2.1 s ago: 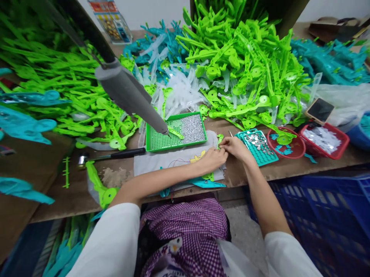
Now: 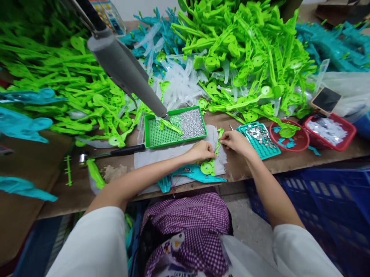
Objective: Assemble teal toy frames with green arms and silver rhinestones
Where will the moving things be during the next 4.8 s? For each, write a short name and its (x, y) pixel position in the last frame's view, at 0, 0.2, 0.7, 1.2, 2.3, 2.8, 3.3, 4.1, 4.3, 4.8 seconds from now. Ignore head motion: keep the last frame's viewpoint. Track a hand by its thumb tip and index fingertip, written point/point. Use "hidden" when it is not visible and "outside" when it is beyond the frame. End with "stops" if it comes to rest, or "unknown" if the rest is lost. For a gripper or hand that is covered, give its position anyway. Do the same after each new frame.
left hand: (217, 157)/(212, 157) (216, 158)/(214, 155) (216, 157)/(214, 155) (215, 157)/(217, 155) (214, 158)/(215, 157) (208, 159)/(215, 157) (209, 167)/(211, 165) (202, 169)/(211, 167) (202, 169)/(209, 166) (200, 168)/(207, 166)
right hand: (221, 142)/(220, 142) (221, 142)/(221, 142) (222, 143)/(220, 141) (219, 145)/(219, 145) (222, 152)/(218, 146) (218, 157)/(213, 153) (215, 154)/(215, 156) (216, 153)/(216, 154) (215, 153)/(215, 154) (213, 162)/(214, 155)

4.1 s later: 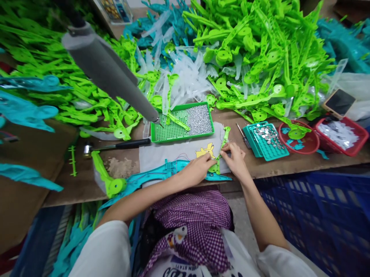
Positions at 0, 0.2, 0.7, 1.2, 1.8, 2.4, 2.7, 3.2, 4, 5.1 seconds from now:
left hand: (208, 166)/(216, 164) (208, 166)/(214, 163) (205, 166)/(212, 163) (207, 168)/(213, 166) (204, 167)/(207, 167) (200, 168)/(208, 169) (202, 165)/(204, 161) (199, 170)/(204, 169) (198, 168)/(203, 169) (192, 166)/(194, 173)
right hand: (222, 151)/(222, 152) (222, 151)/(222, 152) (219, 160)/(221, 153) (217, 159)/(221, 153) (218, 159)/(221, 153) (218, 159)/(221, 154) (218, 160)/(221, 155) (218, 159)/(221, 155) (209, 175)/(202, 168) (208, 175)/(201, 169)

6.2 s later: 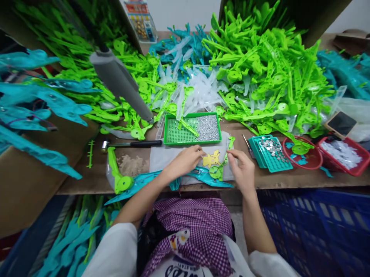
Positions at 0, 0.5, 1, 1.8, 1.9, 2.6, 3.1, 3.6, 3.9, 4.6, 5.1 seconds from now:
clear plastic blade insert: hidden hidden (187, 102) (235, 160) (232, 159) stops
left hand: (200, 157)/(206, 156) (183, 149)/(186, 146) (180, 175)/(186, 168) (221, 171)/(223, 164) (220, 172)/(222, 165) (223, 172)/(223, 163) (224, 173)/(223, 161) (224, 173)/(224, 158) (224, 173)/(224, 158) (223, 173)/(220, 164) (223, 173)/(223, 159)
right hand: (228, 156)/(224, 152) (201, 118)/(200, 121) (187, 106)/(188, 102) (234, 167)/(233, 166) (230, 168)/(231, 167) (225, 166)/(230, 170) (235, 150)/(236, 140) (232, 150)/(231, 140) (232, 149)/(230, 140) (189, 131)/(192, 133) (233, 127)/(233, 128)

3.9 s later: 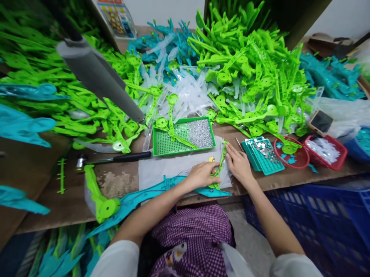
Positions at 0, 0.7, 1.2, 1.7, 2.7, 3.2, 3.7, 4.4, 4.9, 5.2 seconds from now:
green ribbed arm half: (220, 165) (222, 162) (221, 165) (220, 165) (218, 164) (218, 165) (219, 164) (216, 164) (214, 172) (218, 165)
right hand: (228, 155)/(224, 145) (181, 140)/(185, 142) (228, 132)/(228, 133) (215, 117)/(214, 119) (220, 69)/(223, 63) (241, 105)/(234, 103) (233, 112)/(229, 112) (228, 134)/(227, 134) (213, 144)/(214, 145) (252, 129)/(251, 131)

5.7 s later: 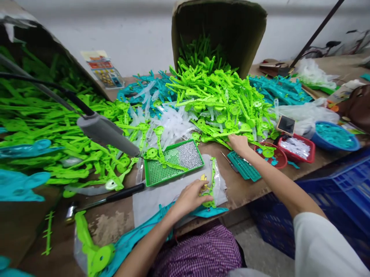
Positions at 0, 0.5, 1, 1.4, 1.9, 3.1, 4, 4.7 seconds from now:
gray electric screwdriver: (107, 133) (107, 133) (107, 133) (107, 133) (107, 133) (107, 133) (107, 133) (154, 145)
green smooth arm cover: (219, 138) (216, 137) (221, 156) (215, 180) (214, 185) (214, 186) (212, 187) hidden
left hand: (212, 199)/(211, 183) (184, 250)/(187, 232) (218, 174)/(217, 163) (215, 195)/(215, 185) (216, 197)/(214, 190) (216, 199)/(213, 190) (209, 199)/(208, 196) unknown
right hand: (228, 142)/(230, 139) (215, 145)/(215, 148) (218, 166)/(217, 166) (220, 176)/(217, 162) (216, 176)/(214, 166) (215, 174)/(211, 162) (212, 171)/(211, 158) (129, 166)/(133, 158)

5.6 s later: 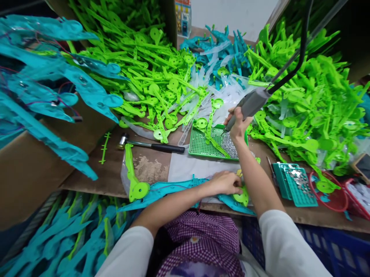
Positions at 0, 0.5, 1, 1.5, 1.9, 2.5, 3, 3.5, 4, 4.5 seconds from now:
gray electric screwdriver: (247, 107) (264, 104) (325, 147) (311, 141) (305, 140) (250, 107) (262, 103) (336, 187) (328, 174) (316, 168)
green smooth arm cover: (245, 191) (246, 189) (251, 181) (252, 180) (252, 181) (246, 190) (246, 191) (251, 182) stops
right hand: (237, 107)/(230, 112) (255, 104)/(244, 106) (312, 147)/(296, 143) (303, 141)/(289, 141) (298, 142)/(286, 140) (240, 107)/(232, 112) (254, 104)/(243, 102) (327, 195)/(295, 177) (313, 180)/(288, 169) (298, 174)/(278, 166)

